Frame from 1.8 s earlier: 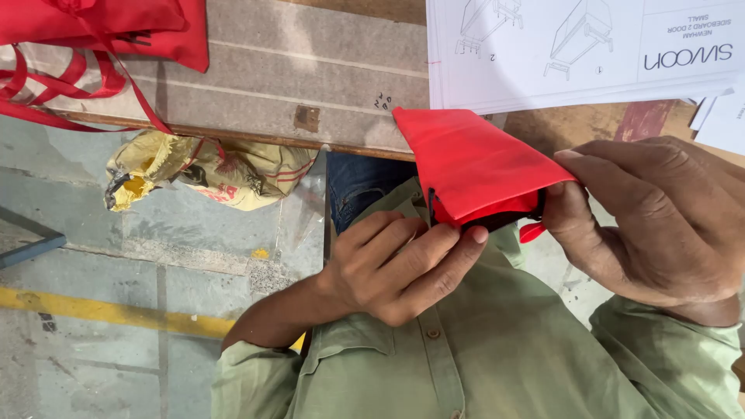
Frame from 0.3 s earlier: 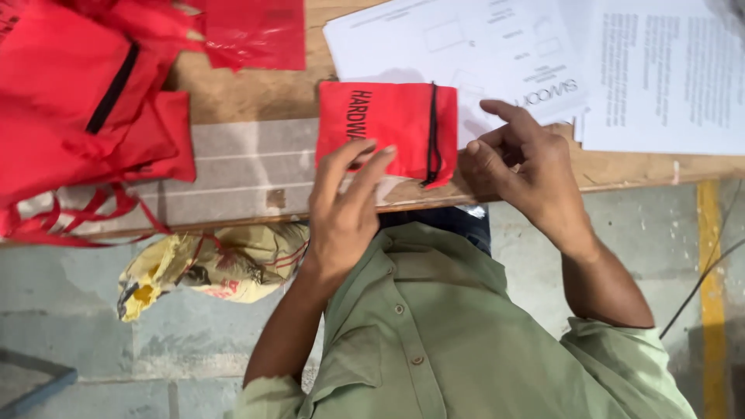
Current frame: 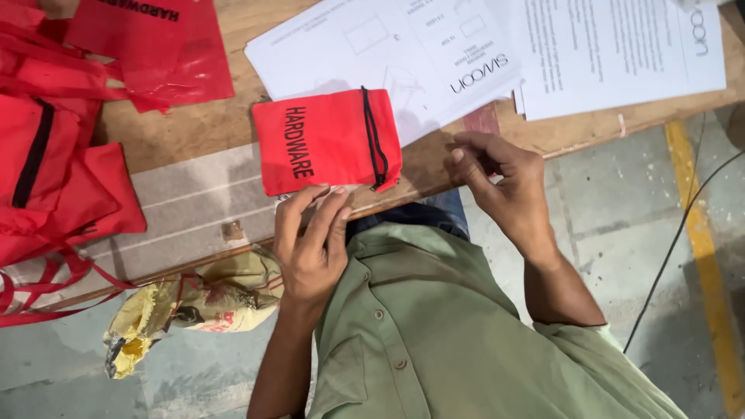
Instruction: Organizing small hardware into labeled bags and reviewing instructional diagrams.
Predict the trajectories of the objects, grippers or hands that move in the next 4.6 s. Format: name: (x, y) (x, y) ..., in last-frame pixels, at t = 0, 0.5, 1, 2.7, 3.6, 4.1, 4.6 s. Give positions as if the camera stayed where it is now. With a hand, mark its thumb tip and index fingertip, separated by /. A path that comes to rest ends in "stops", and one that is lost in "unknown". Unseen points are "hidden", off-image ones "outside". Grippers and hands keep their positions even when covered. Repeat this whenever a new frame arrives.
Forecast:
red zippered HARDWARE pouch: (327, 141) (333, 134) (332, 132) (311, 133) stops
clear plastic hardware packets with white labels: hidden hidden hidden outside (287, 186) (277, 182) (287, 175)
left hand: (346, 206)/(342, 188) (399, 185)/(422, 165) (357, 182)/(352, 155) (328, 198)/(290, 169) (264, 198)/(249, 176) (260, 190)/(248, 170) (267, 186)/(238, 165)
right hand: (458, 155)/(457, 138) (519, 131)/(521, 117) (515, 144)/(517, 133) outside unknown

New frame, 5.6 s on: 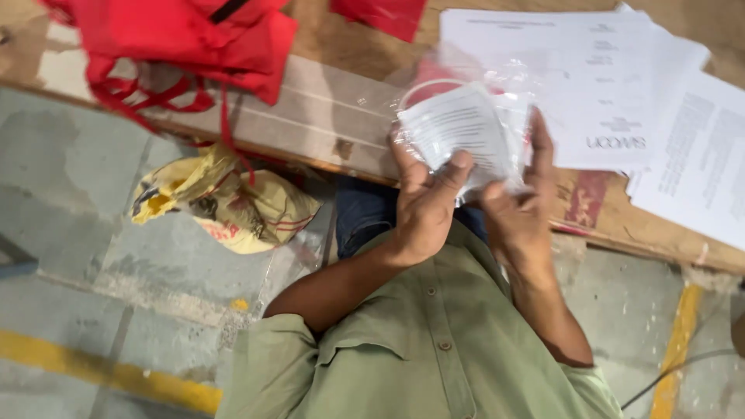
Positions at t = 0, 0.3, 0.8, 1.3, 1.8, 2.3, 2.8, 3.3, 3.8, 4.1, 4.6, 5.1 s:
red zippered HARDWARE pouch: (452, 84) (452, 84) (452, 84) (445, 120) (469, 110) (484, 113) (477, 110) (449, 120) (443, 132) (469, 123) (481, 125) (477, 131)
clear plastic hardware packets with white labels: (460, 130) (493, 172) (500, 195) (602, 165) (520, 159) (524, 166) (513, 157) (499, 156) (511, 146) (514, 149) hidden hidden
left hand: (462, 163)/(437, 118) (486, 180)/(438, 103) (526, 202)/(483, 116) (489, 154)/(486, 98) (485, 117)/(485, 108) (518, 129)/(521, 117) (489, 154)/(500, 134) (489, 137)/(492, 110) (477, 178)/(495, 135) (486, 184)/(497, 145) (519, 138)/(534, 100) (510, 163)/(524, 109)
right hand: (489, 186)/(518, 125) (506, 205)/(503, 183) (487, 208)/(509, 176) (603, 175)/(636, 139) (523, 182)/(530, 130) (510, 178)/(508, 129) (505, 140)/(484, 148) (480, 173)/(472, 165) (484, 162)/(475, 152) (485, 165)/(475, 177) (497, 176)/(505, 164) (514, 195)/(513, 178)

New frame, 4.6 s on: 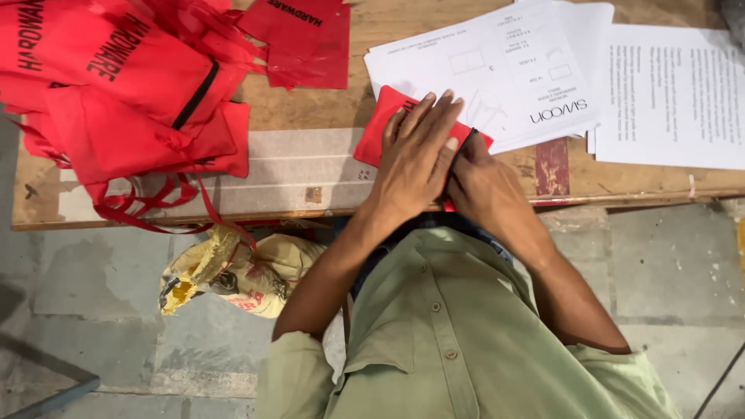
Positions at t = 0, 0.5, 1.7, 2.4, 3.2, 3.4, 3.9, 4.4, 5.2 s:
red zippered HARDWARE pouch: (419, 137) (420, 143) (426, 142) (411, 136) (402, 127) (403, 127) (408, 136) (400, 142) (394, 151)
left hand: (451, 140)/(455, 104) (459, 163)/(456, 113) (439, 139)/(447, 130) (418, 147)/(429, 118) (429, 202)/(404, 172) (430, 198)/(406, 173) (428, 213)/(425, 189) (418, 214)/(423, 196) (384, 218)/(383, 201)
right hand: (454, 178)/(458, 164) (473, 191)/(467, 176) (486, 139)/(486, 128) (480, 134)/(474, 128) (437, 200)/(431, 184) (439, 198)/(433, 183) (430, 203)/(418, 181) (426, 210)/(409, 187) (478, 155)/(479, 150)

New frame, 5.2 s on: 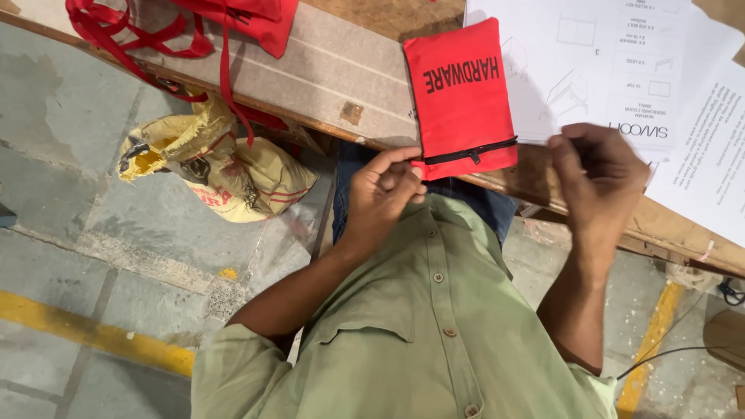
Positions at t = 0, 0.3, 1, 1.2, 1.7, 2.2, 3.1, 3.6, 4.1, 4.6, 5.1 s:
red zippered HARDWARE pouch: (461, 100) (470, 97) (459, 99) (462, 93) (474, 89) (461, 105) (467, 97) (476, 100) (484, 98) (496, 110) (485, 104)
left hand: (415, 172)/(420, 152) (442, 176)/(451, 157) (461, 158)/(502, 143) (478, 154)/(502, 144) (462, 154)/(532, 130) (448, 174)/(509, 132) (459, 168)/(466, 154) (466, 168)/(467, 156) (423, 191)/(432, 181) (250, 132)/(234, 119) (332, 198)/(333, 204)
right hand: (549, 142)/(553, 137) (474, 169)/(487, 152) (471, 174)/(482, 160) (469, 170)/(481, 162) (467, 177)/(479, 167) (480, 177)/(484, 171) (475, 175)/(484, 165) (538, 153)/(540, 154) (552, 148)/(552, 152) (563, 170)/(556, 171) (549, 161)/(551, 153)

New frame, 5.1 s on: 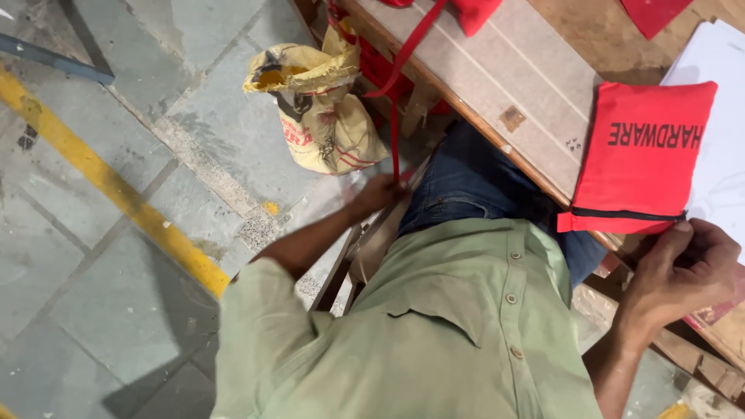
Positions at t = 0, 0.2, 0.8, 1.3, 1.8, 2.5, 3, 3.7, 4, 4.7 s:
red zippered HARDWARE pouch: (643, 157) (623, 160) (623, 160) (623, 160) (623, 160) (623, 160) (616, 164) (617, 159) stops
long red ribbon: (396, 145) (392, 138) (491, 203) (516, 215) (534, 208) (514, 205) (479, 173) stops
left hand: (406, 181)/(403, 187) (415, 178)/(423, 186) (516, 226)/(519, 239) (474, 249)/(475, 231) (546, 259)/(569, 248) (564, 263)/(535, 269) (546, 220)/(541, 200) (542, 215)/(545, 209) (545, 220)/(546, 210) (544, 220)/(540, 218)
right hand: (679, 241)/(685, 234) (675, 248)/(709, 252) (558, 245)/(548, 230) (566, 248)/(552, 247) (555, 256)/(544, 250) (533, 276)/(545, 266) (543, 264)/(542, 255) (562, 260)/(549, 260) (564, 259)/(550, 259) (565, 248)/(549, 247)

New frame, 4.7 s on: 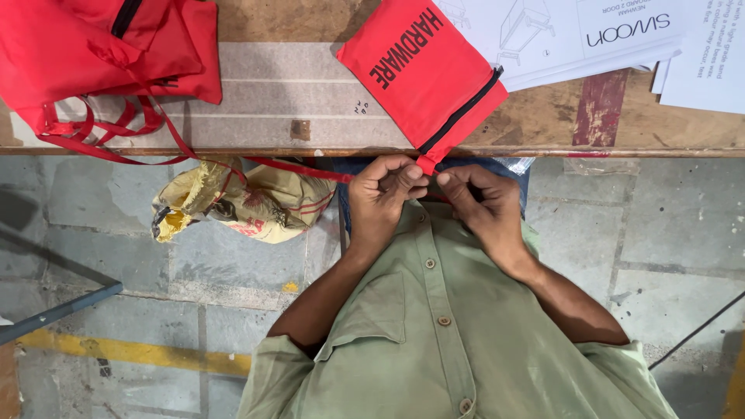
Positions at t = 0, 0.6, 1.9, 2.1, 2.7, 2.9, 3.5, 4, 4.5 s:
red zippered HARDWARE pouch: (423, 74) (421, 76) (410, 78) (402, 91) (372, 83) (387, 77) (351, 218) (341, 204) (375, 184)
long red ribbon: (328, 175) (327, 176) (327, 181) (317, 169) (341, 175) (361, 142) (307, 128) (318, 134) (380, 109)
left hand: (413, 169)/(416, 166) (415, 171)/(416, 164) (389, 173)/(403, 173) (380, 171)/(391, 169) (342, 184)/(333, 163) (341, 163)/(340, 148) (260, 107)/(264, 158) (269, 139)/(308, 146) (331, 136)/(372, 125)
right hand: (448, 178)/(442, 184) (436, 182)/(457, 155) (411, 210)/(423, 140) (423, 211)/(442, 149) (356, 176)/(336, 159) (386, 130)/(365, 118) (343, 122)/(354, 102) (366, 112)/(372, 111) (439, 89)/(434, 88)

